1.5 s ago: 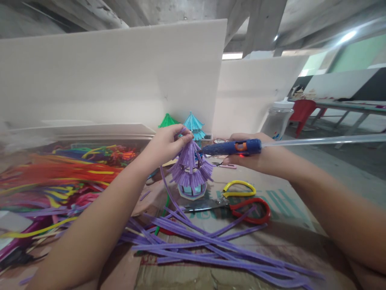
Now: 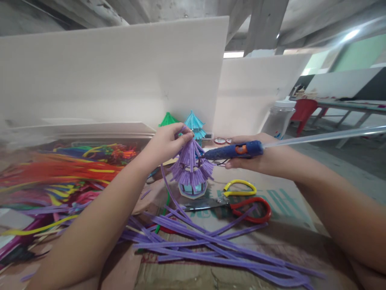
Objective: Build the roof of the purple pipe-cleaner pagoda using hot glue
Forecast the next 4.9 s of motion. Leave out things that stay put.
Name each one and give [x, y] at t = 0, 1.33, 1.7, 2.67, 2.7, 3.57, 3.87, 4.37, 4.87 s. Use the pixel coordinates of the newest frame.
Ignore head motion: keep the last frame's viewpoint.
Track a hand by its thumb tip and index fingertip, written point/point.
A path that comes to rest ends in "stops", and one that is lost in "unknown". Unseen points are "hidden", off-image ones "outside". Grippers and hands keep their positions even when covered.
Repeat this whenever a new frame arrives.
blue hot glue gun: [234, 151] [232, 153] [232, 155] [234, 157] [234, 157] [233, 157] [234, 158] stops
right hand: [225, 166]/[217, 151] [223, 168]/[215, 150] [224, 169]/[217, 152] [227, 172]/[218, 153] [227, 172]/[219, 154] [225, 170]/[218, 151] [227, 172]/[220, 156] [228, 174]/[219, 155] [228, 173]/[228, 163]

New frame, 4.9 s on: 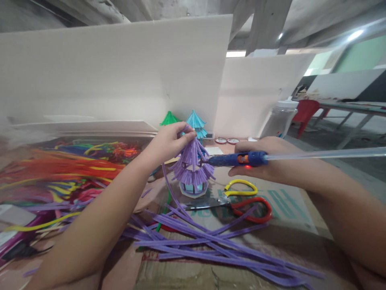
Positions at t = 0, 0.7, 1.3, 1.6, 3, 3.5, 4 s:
blue hot glue gun: [237, 160] [236, 157] [235, 155] [245, 146] [223, 143] stops
long purple pipe cleaner: [168, 186] [168, 186] [169, 186] [168, 186] [237, 174] [241, 193] [326, 211]
left hand: [195, 134]/[193, 139] [195, 134]/[193, 139] [195, 134]/[193, 139] [195, 134]/[192, 139] [156, 80]/[179, 101] [217, 100]/[216, 114] [195, 124]/[193, 123]
right hand: [230, 173]/[230, 163] [228, 171]/[217, 146] [226, 168]/[220, 150] [232, 158]/[235, 151] unknown

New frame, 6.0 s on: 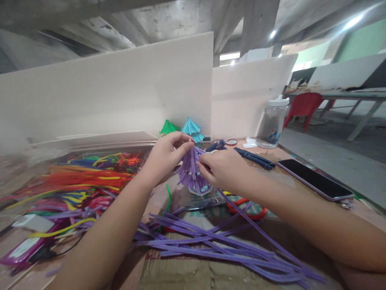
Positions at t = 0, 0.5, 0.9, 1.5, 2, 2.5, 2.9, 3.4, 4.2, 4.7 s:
purple pipe-cleaner pagoda: [194, 169] [195, 169] [195, 169] [194, 168] [194, 169] [192, 168] [193, 167] [199, 164] stops
long purple pipe cleaner: [240, 213] [240, 211] [241, 211] [233, 207] [232, 206] [231, 197] [233, 194] [230, 199] [222, 204] [222, 205]
left hand: [194, 144]/[193, 144] [194, 144]/[193, 145] [194, 144]/[193, 145] [191, 141]/[190, 143] [191, 141]/[190, 144] [191, 142]/[190, 143] [193, 142]/[193, 141] [199, 157]/[191, 136] [189, 164]/[195, 155] [195, 178]/[206, 180]
right hand: [198, 163]/[206, 170] [198, 160]/[205, 167] [197, 160]/[205, 167] [201, 172]/[213, 183] [197, 174]/[209, 177] [201, 170]/[208, 171] [202, 169]/[209, 170] [218, 150]/[216, 150] [208, 176]/[207, 176] [207, 175]/[207, 172]

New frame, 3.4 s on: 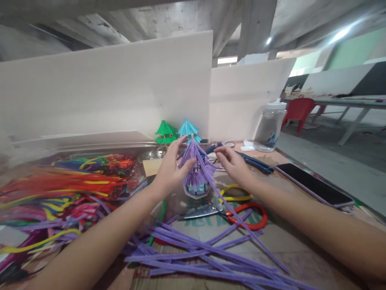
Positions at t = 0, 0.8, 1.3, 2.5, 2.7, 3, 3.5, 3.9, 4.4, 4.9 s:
long purple pipe cleaner: [228, 206] [220, 212] [220, 212] [195, 216] [196, 215] [195, 216] stops
left hand: [196, 161]/[188, 139] [185, 169]/[192, 159] [192, 184]/[203, 186] [187, 168]/[192, 164] [188, 169]/[194, 163] [188, 168]/[192, 161] [188, 168]/[191, 162] [188, 169]/[191, 163] [193, 158]/[193, 152] [199, 158]/[198, 160]
right hand: [216, 153]/[214, 154] [205, 181]/[204, 181] [204, 179]/[204, 177] stops

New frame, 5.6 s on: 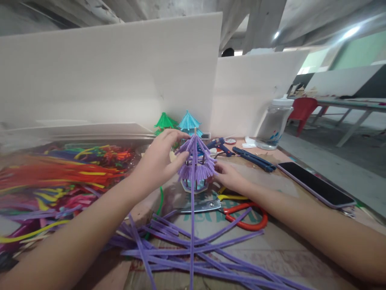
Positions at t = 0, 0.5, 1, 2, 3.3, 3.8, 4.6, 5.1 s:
left hand: [185, 152]/[191, 140] [190, 156]/[199, 151] [191, 156]/[195, 153] [194, 160]/[195, 147] [188, 155]/[195, 152] [189, 154]/[195, 151] [189, 154]/[194, 153] [188, 153]/[195, 143]

